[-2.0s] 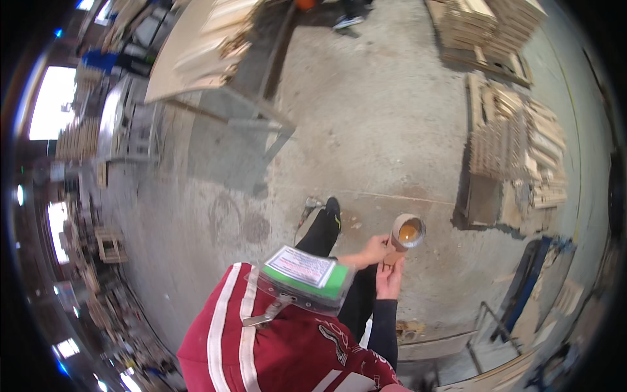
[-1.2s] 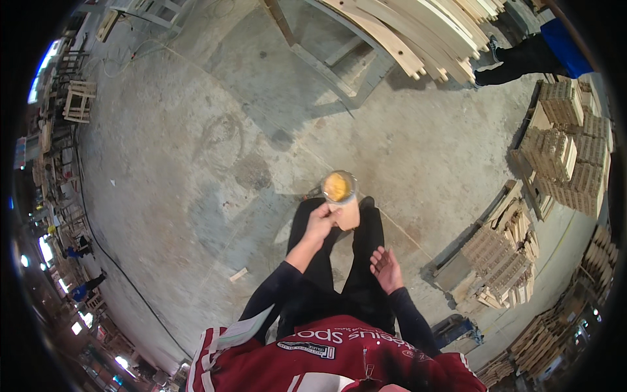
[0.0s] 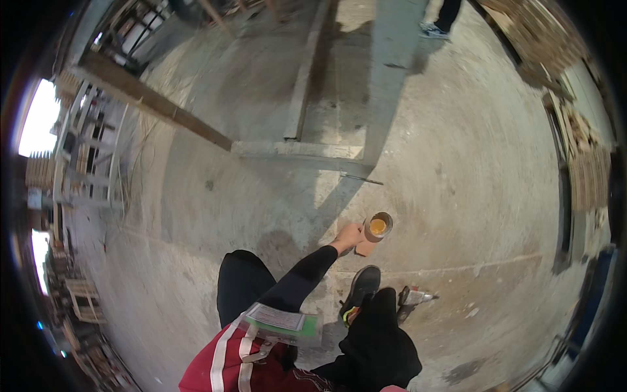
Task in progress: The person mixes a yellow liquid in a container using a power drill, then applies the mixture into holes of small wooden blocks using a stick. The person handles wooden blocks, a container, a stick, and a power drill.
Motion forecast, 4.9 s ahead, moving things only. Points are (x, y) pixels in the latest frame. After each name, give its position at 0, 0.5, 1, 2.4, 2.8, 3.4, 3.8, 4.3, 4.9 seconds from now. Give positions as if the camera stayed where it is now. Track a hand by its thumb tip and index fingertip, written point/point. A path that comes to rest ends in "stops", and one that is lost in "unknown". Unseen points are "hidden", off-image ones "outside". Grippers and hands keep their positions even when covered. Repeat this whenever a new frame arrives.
clear cup with orange base: (377, 227) (372, 246) stops
gray pneumatic drill: (412, 298) (412, 298) (408, 299) (384, 287) (384, 284) (391, 279) (374, 275) stops
metal mixing rod: (362, 178) (362, 178) (362, 178) (375, 255) (377, 255) (380, 244) stops
left hand: (365, 235)/(360, 232) (362, 256)/(357, 254) (364, 178)/(365, 187) (374, 244)/(377, 250) (377, 248)/(379, 254) (377, 260)/(384, 270) (370, 256)/(378, 269) stops
right hand: (384, 332)/(394, 334) (383, 331)/(399, 333) (393, 313)/(414, 310) (374, 310)/(388, 289) (377, 309)/(389, 288) (380, 299)/(387, 292) (374, 293)/(384, 285) stops

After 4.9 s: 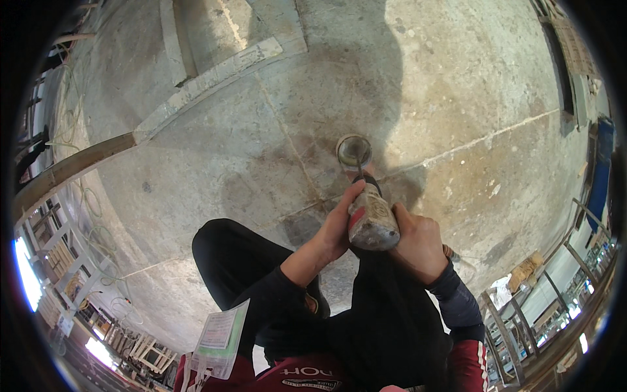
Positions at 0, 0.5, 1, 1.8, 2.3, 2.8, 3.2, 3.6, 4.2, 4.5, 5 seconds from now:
gray pneumatic drill: (372, 220) (369, 222) (365, 223) (362, 224) (363, 224) (360, 222) stops
left hand: (358, 183)/(377, 194) (354, 183)/(373, 194) (351, 184)/(370, 196) (347, 185)/(366, 194) (351, 184)/(371, 195) (346, 182)/(367, 192) (342, 182)/(365, 197) (344, 182)/(367, 196) (343, 182)/(365, 195) (345, 182)/(368, 198) (337, 183)/(360, 195)

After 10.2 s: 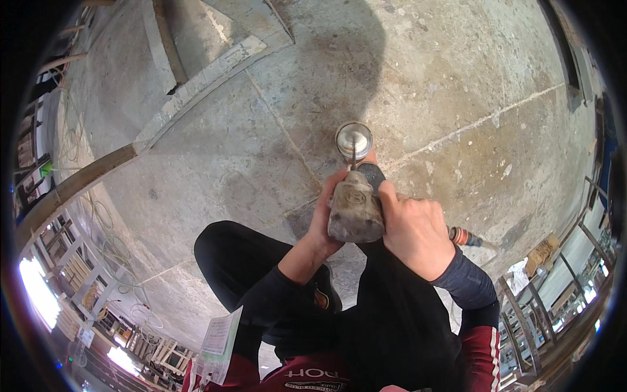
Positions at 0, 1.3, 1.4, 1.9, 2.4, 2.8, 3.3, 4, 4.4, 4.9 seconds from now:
left hand: (335, 172)/(364, 179) (332, 172)/(359, 180) (335, 173)/(363, 182) (330, 174)/(359, 180) (329, 174)/(357, 179) (334, 175)/(363, 182) (331, 175)/(363, 184) (338, 173)/(367, 183) (340, 168)/(369, 181) (362, 152)/(361, 161)

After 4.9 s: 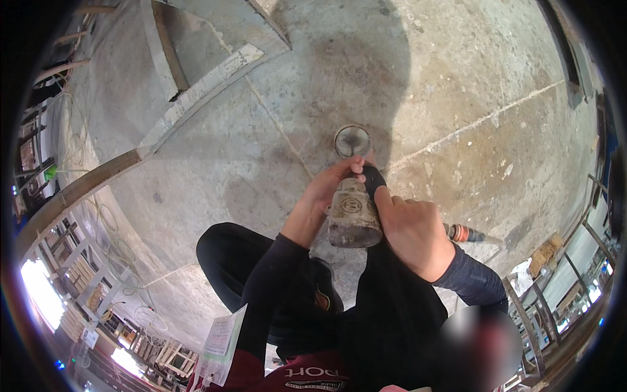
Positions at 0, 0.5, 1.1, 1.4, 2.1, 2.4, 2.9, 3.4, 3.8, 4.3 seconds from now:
gray pneumatic drill: (354, 216) (352, 217) (353, 218) (356, 217) (351, 220) (352, 216) (353, 221) (376, 240) (395, 246) (440, 193)
metal mixing rod: (352, 153) (351, 153) (349, 154) (354, 154) (352, 157) (353, 153) (351, 155) (354, 156) (344, 124) (252, 85)
left hand: (358, 155)/(357, 164) (355, 156)/(355, 163) (357, 157)/(355, 167) (358, 158)/(357, 168) (357, 161)/(356, 168) (355, 158)/(356, 165) (355, 160)/(358, 164) (358, 163)/(364, 168) (342, 125)/(351, 125) (262, 96)/(262, 107)
right hand: (390, 214)/(389, 205) (388, 215)/(386, 205) (391, 221)/(386, 199) (394, 218)/(390, 201) (387, 219)/(384, 206) (389, 218)/(387, 205) (390, 221)/(388, 208) (407, 244)/(392, 208) (400, 254)/(408, 217) (451, 210)/(456, 180)

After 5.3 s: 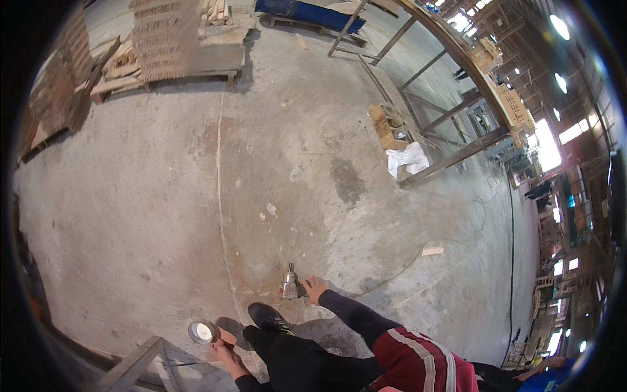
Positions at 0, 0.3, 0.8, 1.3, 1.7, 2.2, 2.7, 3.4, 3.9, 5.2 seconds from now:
clear cup with orange base: (204, 333) (147, 339) (107, 53) outside outside outside (450, 9) outside (476, 35) (464, 63)
glue-stained wooden stick: hidden hidden (451, 32) (451, 32) (451, 32) (451, 32) (451, 32) (439, 41) (458, 26) (434, 41)
long brown wooden bar: hidden hidden (457, 49) (457, 49) (457, 49) (457, 49) (457, 49) (457, 49) (457, 49) (436, 59)
left hand: (212, 330)/(207, 329) (160, 350)/(151, 342) (85, 87)/(93, 100) outside outside outside outside/(446, 3) outside (476, 13)/(474, 18) (443, 43)/(432, 37)
right hand: (304, 305)/(303, 278) (380, 353)/(375, 349) (432, 318)/(412, 327) (480, 70)/(473, 88) unknown

